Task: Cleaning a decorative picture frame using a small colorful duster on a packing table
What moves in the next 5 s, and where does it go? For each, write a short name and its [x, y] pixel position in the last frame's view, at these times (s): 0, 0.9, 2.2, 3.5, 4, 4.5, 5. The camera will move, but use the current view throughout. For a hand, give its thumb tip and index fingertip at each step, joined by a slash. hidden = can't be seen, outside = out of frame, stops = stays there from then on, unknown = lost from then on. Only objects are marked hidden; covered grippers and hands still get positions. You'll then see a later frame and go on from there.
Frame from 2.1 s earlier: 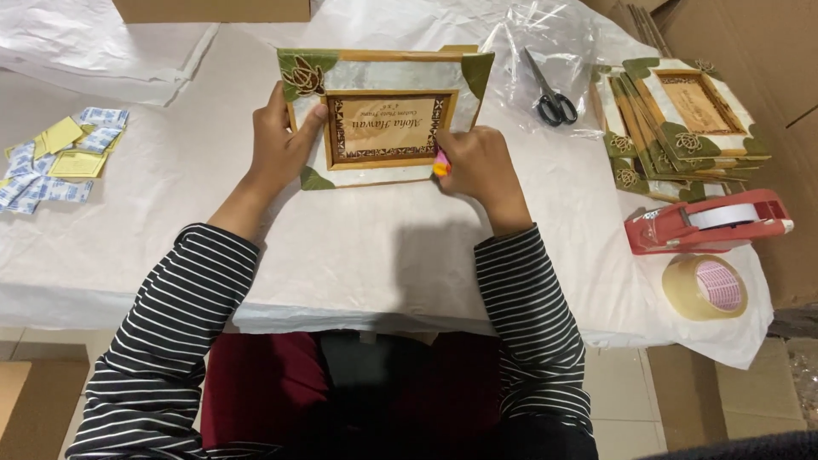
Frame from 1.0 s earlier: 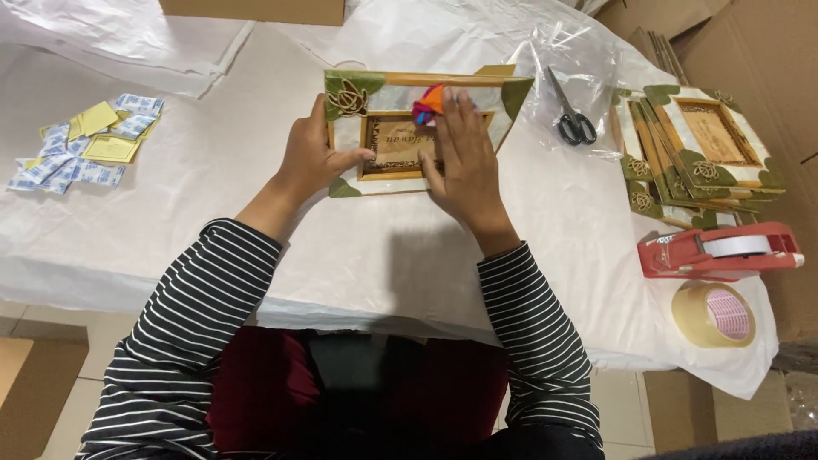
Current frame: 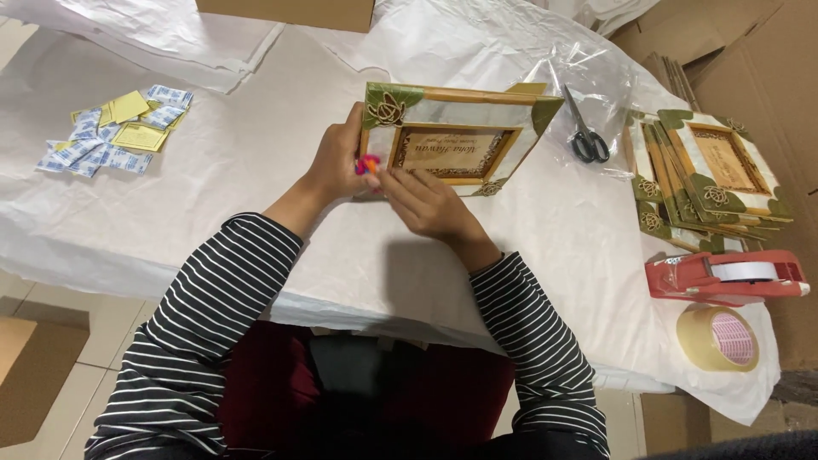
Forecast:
small multicolored duster cloth: [368, 165] [414, 192] hidden [578, 114] [560, 118] [579, 128] [568, 125]
left hand: [388, 195]/[384, 120] [403, 151]/[383, 114] [405, 142]/[387, 108] [404, 162]/[382, 117] [408, 164]/[387, 123] [409, 156]/[383, 131] [409, 157]/[382, 129]
right hand: [384, 196]/[381, 187] [415, 196]/[433, 195] [456, 191]/[449, 185] [541, 141]/[586, 109] [553, 146]/[559, 120] [562, 140]/[568, 127] [563, 143]/[565, 138]

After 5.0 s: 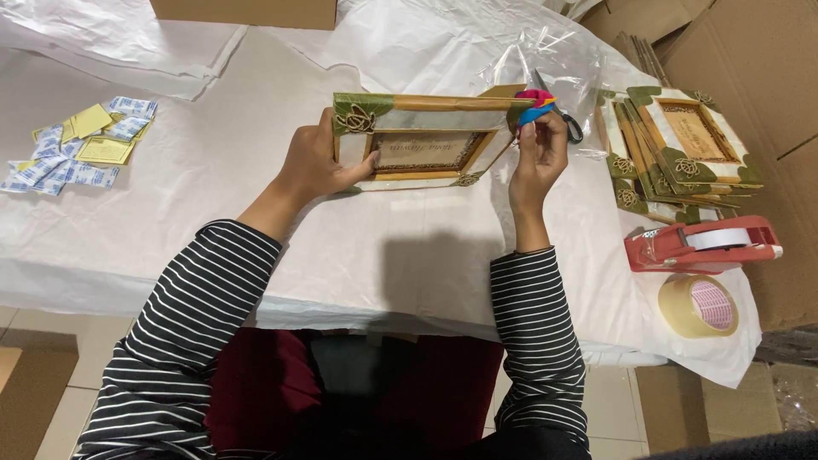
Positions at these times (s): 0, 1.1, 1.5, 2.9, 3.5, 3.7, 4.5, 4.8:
right hand: [530, 126]/[533, 121] [525, 126]/[534, 127] [538, 131]/[546, 131] [511, 123]/[521, 135] [555, 121]/[560, 127] [558, 128]/[551, 135] [535, 120]/[553, 115] [549, 124]/[561, 120]

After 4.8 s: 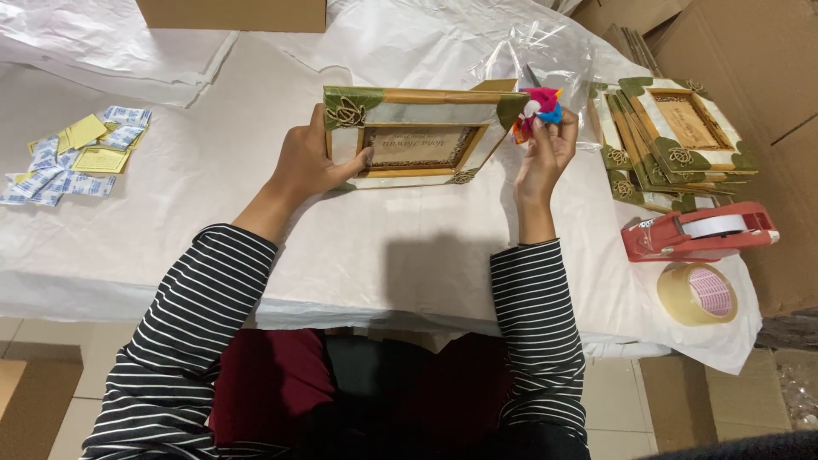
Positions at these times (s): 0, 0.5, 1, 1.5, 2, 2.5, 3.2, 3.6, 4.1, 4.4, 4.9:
small multicolored duster cloth: [539, 110] [522, 109] [532, 107] [526, 108] [539, 108] [528, 107] [528, 101] [526, 106] [528, 109] [550, 109] [520, 118]
right hand: [542, 117]/[554, 112] [500, 120]/[522, 116] [528, 112]/[537, 114] [510, 117]/[522, 119] [541, 113]/[550, 114] [511, 120]/[530, 122] [516, 124]/[527, 113] [509, 123]/[552, 95] [523, 124]/[519, 120] [548, 121]/[540, 120] [504, 121]/[529, 104]

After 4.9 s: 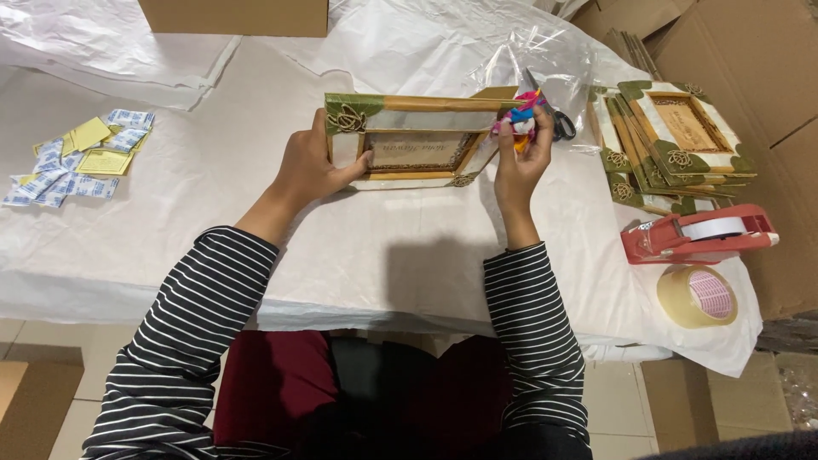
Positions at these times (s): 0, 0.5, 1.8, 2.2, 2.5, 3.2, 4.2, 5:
right hand: [504, 123]/[529, 106] [507, 118]/[537, 88] [533, 119]/[548, 102] [505, 122]/[527, 121] [502, 121]/[523, 122] [526, 127]/[541, 125] [501, 125]/[502, 121] [517, 121]/[520, 121]

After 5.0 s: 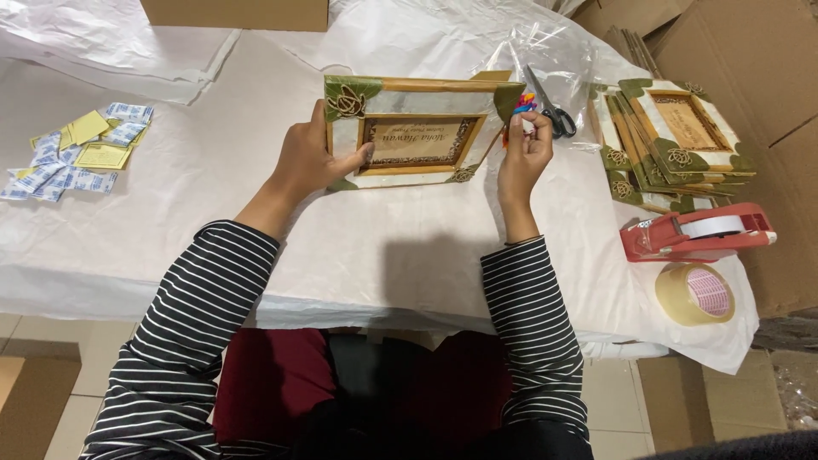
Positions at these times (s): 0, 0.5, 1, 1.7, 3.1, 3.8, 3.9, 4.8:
small multicolored duster cloth: [523, 110] [519, 107] [515, 123] [519, 117] [470, 156] [443, 159] [423, 154] [350, 177]
left hand: [374, 149]/[336, 105] [372, 148]/[341, 114] [355, 148]/[337, 128] [349, 147]/[336, 140] [353, 165]/[346, 112] [352, 157]/[341, 114] [352, 156]/[341, 116] [346, 143]/[337, 103]
right hand: [520, 117]/[523, 117] [505, 119]/[509, 117] [502, 119]/[514, 109] [530, 120]/[530, 111] [453, 159]/[463, 154] [436, 160]/[438, 156] [420, 165]/[419, 154] [362, 206]/[358, 177]

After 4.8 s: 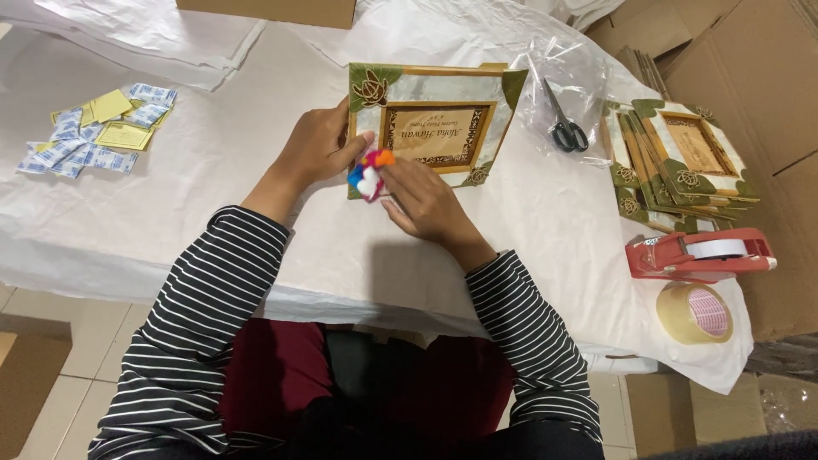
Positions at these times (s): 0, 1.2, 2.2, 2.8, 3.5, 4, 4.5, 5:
green and white decorative picture frame: [431, 132] [430, 131] [431, 131] [434, 137] [445, 155] stops
small multicolored duster cloth: [371, 174] [405, 184] [446, 168] [479, 146] [464, 138] [471, 136] [453, 142] [430, 153]
left hand: [370, 141]/[363, 100] [372, 138]/[362, 98] [371, 137]/[363, 111] [385, 149]/[368, 132] [393, 179]/[374, 170] [389, 181]/[368, 170] stops
right hand: [379, 203]/[378, 175] [416, 180]/[426, 187] [450, 171]/[451, 172] [487, 146]/[484, 147] [434, 178]/[459, 140] [449, 160]/[469, 130] [430, 172]/[451, 137] [412, 184]/[427, 146]

